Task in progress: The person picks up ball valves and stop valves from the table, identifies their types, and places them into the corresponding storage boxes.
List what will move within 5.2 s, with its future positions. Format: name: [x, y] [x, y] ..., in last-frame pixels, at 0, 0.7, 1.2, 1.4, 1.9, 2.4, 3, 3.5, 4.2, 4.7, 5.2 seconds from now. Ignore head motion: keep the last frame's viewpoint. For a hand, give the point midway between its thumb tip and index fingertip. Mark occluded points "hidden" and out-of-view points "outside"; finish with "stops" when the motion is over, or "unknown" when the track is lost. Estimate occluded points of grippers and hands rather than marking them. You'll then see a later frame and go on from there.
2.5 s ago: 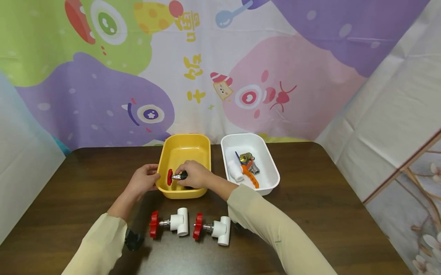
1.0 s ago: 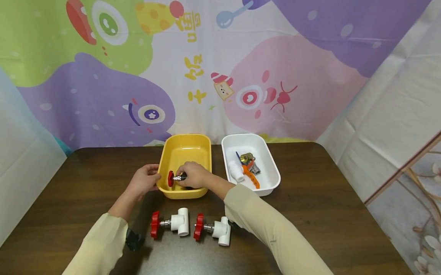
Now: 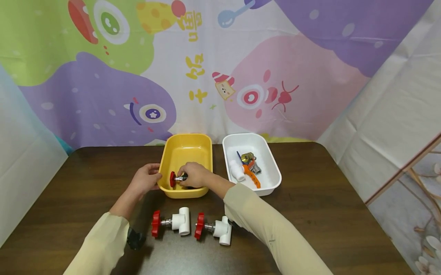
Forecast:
right hand: [179, 179] [180, 180] [180, 180] [180, 179] [178, 175] [181, 170] [186, 169] [192, 175] [200, 186] [203, 199] [208, 211]

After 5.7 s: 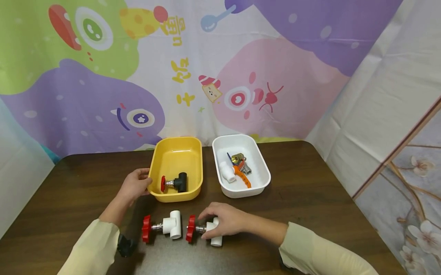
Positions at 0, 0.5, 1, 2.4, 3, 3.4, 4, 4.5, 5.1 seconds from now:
white stop valve with red handwheel: [205, 230] [204, 230] [205, 230] [199, 197] [192, 176] [191, 174] [188, 169] [186, 165] [185, 163]
right hand: [200, 224] [199, 229] [199, 229] [193, 196] [187, 177] [186, 175] [182, 170] [180, 167] [179, 165]

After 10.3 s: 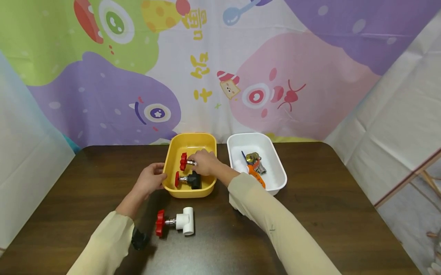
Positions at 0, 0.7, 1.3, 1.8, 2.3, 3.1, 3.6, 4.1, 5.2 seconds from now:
right hand: [189, 163] [189, 164] [189, 163] [189, 163] [189, 159] [190, 158] [190, 160] [190, 165] [188, 177]

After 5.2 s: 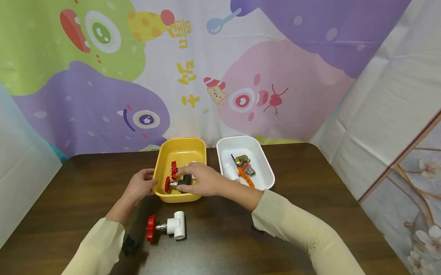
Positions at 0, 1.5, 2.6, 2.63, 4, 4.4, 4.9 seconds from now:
right hand: [177, 181] [169, 205] [166, 220] [166, 221] [162, 230] [163, 227] [161, 225]

